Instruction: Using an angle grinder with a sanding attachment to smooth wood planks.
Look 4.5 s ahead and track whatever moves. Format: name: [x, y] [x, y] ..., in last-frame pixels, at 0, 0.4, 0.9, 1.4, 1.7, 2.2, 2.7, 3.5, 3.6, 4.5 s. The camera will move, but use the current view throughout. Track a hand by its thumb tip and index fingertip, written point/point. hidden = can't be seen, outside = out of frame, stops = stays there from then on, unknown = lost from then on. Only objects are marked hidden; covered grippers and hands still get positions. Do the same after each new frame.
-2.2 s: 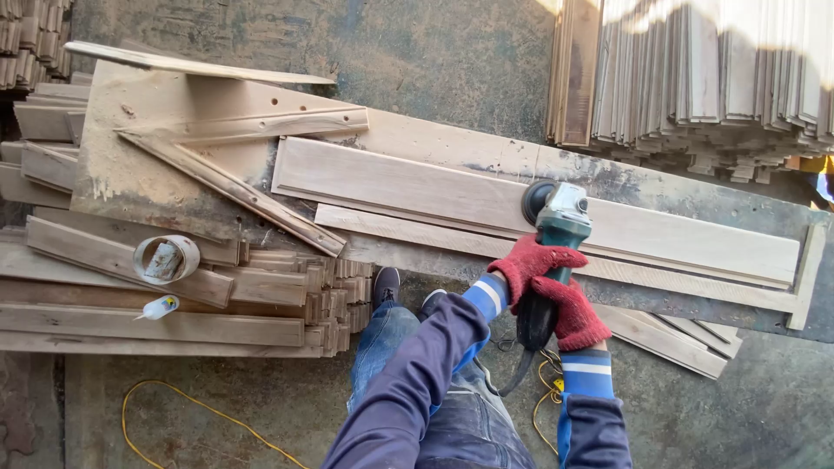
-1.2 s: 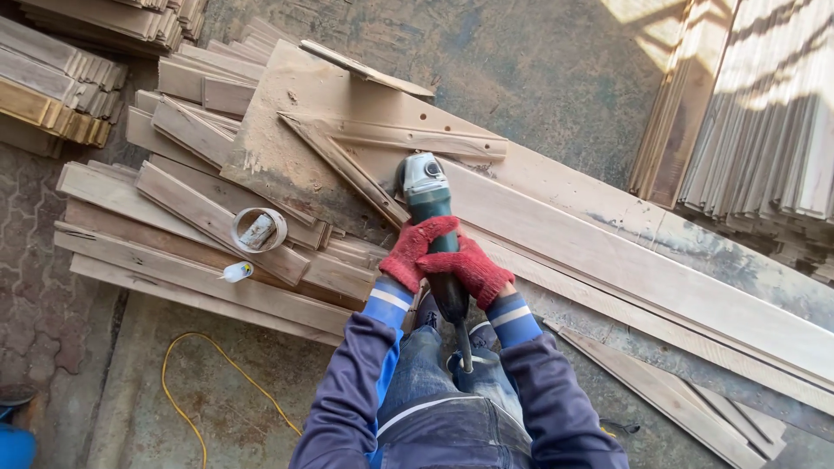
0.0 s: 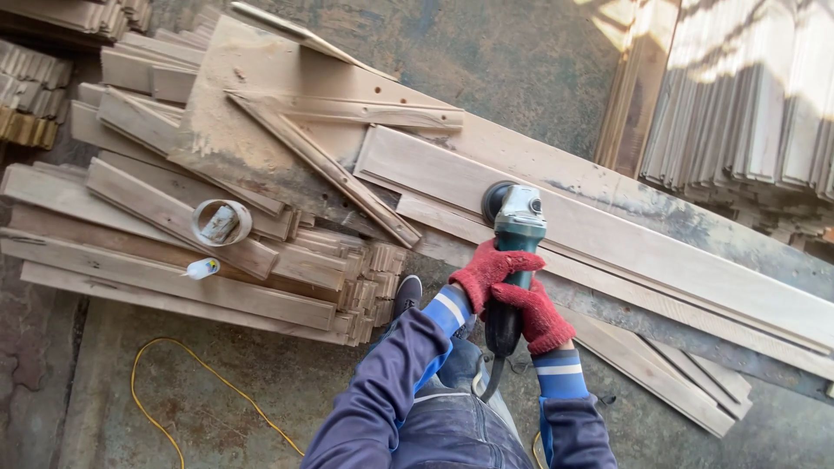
left hand: [539, 261]/[526, 249] [437, 223]/[430, 213] [529, 256]/[519, 245] [529, 253]/[516, 242] [445, 208]/[434, 202] [543, 262]/[531, 248] [434, 206]/[421, 200] [484, 231]/[474, 224] [453, 216]/[442, 210] [522, 246]/[507, 234]
right hand: [485, 293]/[497, 276] [380, 261]/[395, 247] [473, 288]/[486, 273] [476, 284]/[488, 268] [387, 251]/[398, 235] [492, 291]/[501, 280] [386, 250]/[396, 236] [433, 274]/[442, 257] [395, 261]/[406, 244] [467, 287]/[476, 270]

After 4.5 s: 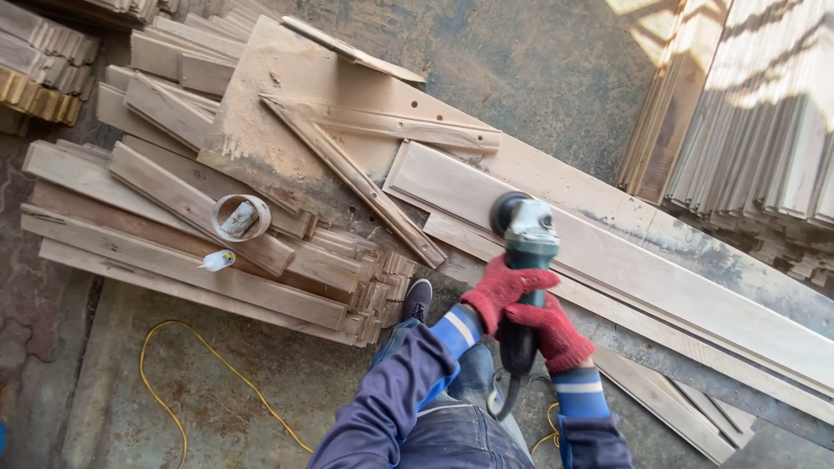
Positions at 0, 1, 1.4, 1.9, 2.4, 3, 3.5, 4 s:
left hand: [559, 276]/[542, 261] [635, 300]/[615, 280] [575, 260]/[560, 245] [475, 209]/[464, 201] [503, 220]/[491, 211] [502, 219]/[490, 211] [475, 209]/[463, 203] [606, 286]/[591, 267]
right hand: [501, 313]/[508, 295] [581, 315]/[580, 303] [521, 286]/[528, 273] [418, 254]/[429, 238] [443, 263]/[452, 251] [444, 260]/[452, 246] [411, 253]/[422, 239] [548, 303]/[553, 292]

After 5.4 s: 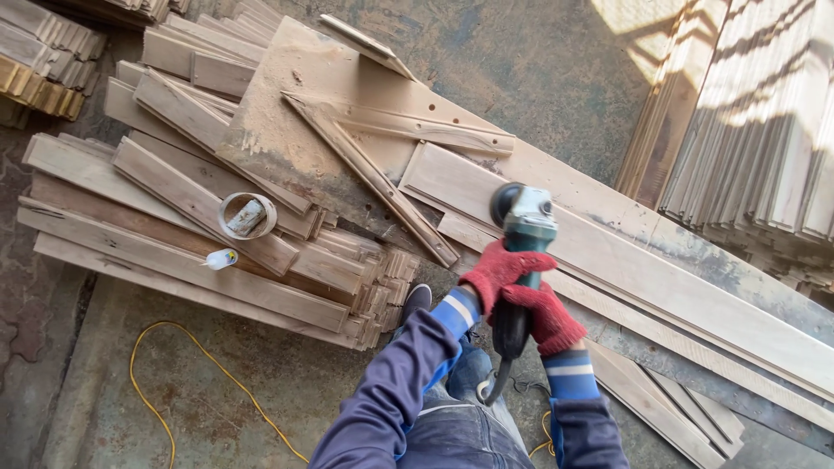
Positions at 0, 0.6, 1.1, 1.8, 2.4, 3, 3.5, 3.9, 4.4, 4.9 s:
left hand: [548, 260]/[535, 245] [494, 237]/[484, 228] [508, 236]/[493, 227] [504, 231]/[488, 222] [538, 247]/[525, 236] [504, 217]/[491, 210] [511, 219]/[498, 211] [469, 209]/[458, 202] [621, 289]/[607, 272] [573, 259]/[555, 245]
right hand: [494, 291]/[501, 278] [441, 277]/[449, 263] [448, 277]/[455, 261] [448, 271]/[456, 258] [477, 279]/[485, 267] [453, 256]/[458, 241] [462, 252]/[470, 243] [429, 244]/[435, 232] [567, 302]/[565, 292] [523, 283]/[526, 272]

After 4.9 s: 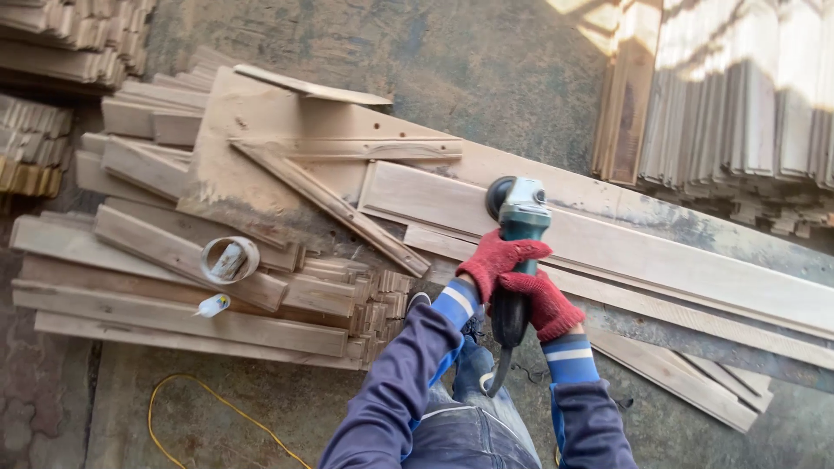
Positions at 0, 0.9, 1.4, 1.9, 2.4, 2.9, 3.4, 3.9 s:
left hand: [544, 247]/[528, 236] [564, 269]/[545, 256] [552, 260]/[524, 253] [651, 303]/[622, 285] [561, 253]/[534, 243] [624, 284]/[601, 269] [610, 277]/[591, 262] [591, 288]/[569, 272]
right hand: [493, 282]/[499, 270] [518, 299]/[523, 287] [512, 305]/[518, 283] [606, 324]/[610, 318] [532, 299]/[536, 283] [590, 314]/[592, 303] [566, 307]/[568, 298] [541, 316]/[545, 305]

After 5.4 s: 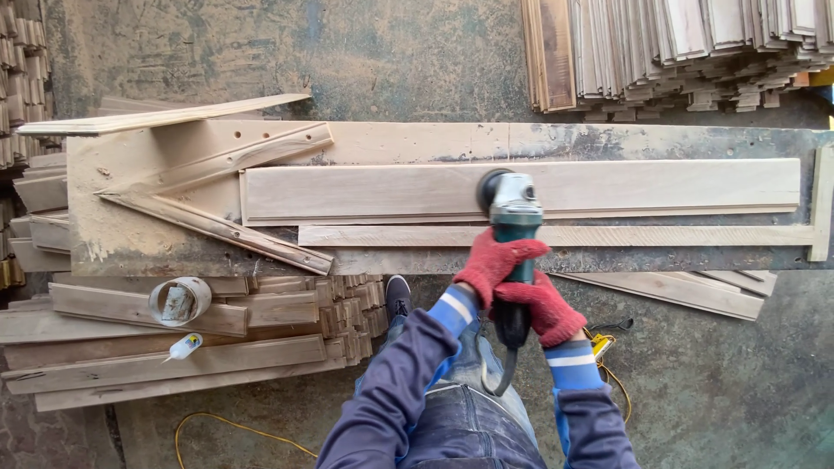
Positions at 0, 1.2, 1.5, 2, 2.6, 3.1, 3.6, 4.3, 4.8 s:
left hand: [541, 245]/[523, 232] [510, 243]/[492, 232] [448, 226]/[429, 222] [581, 215]/[561, 207] [499, 203]/[477, 200] [595, 221]/[569, 212] [547, 209]/[525, 201] [633, 194]/[633, 173] [788, 214]/[786, 184]
right hand: [489, 289]/[498, 272] [459, 295]/[470, 276] [414, 291]/[421, 263] [536, 260]/[541, 251] [469, 256]/[475, 241] [542, 264]/[548, 254] [505, 259]/[510, 242] [685, 383]/[682, 343] unknown

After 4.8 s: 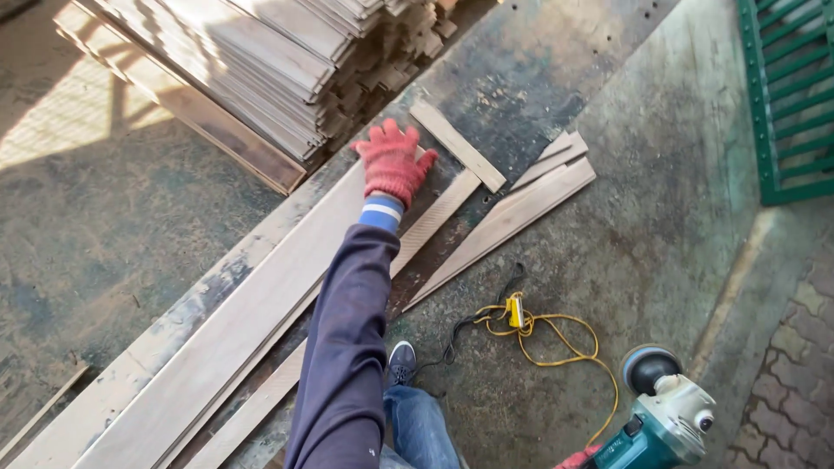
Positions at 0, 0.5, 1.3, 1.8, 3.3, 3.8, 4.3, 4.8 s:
left hand: [432, 151]/[410, 131] [445, 188]/[417, 156] outside/[262, 448] [293, 399]/[292, 364] [225, 431]/[232, 410] [241, 413]/[246, 392] [255, 402]/[257, 385] [296, 364]/[295, 344]

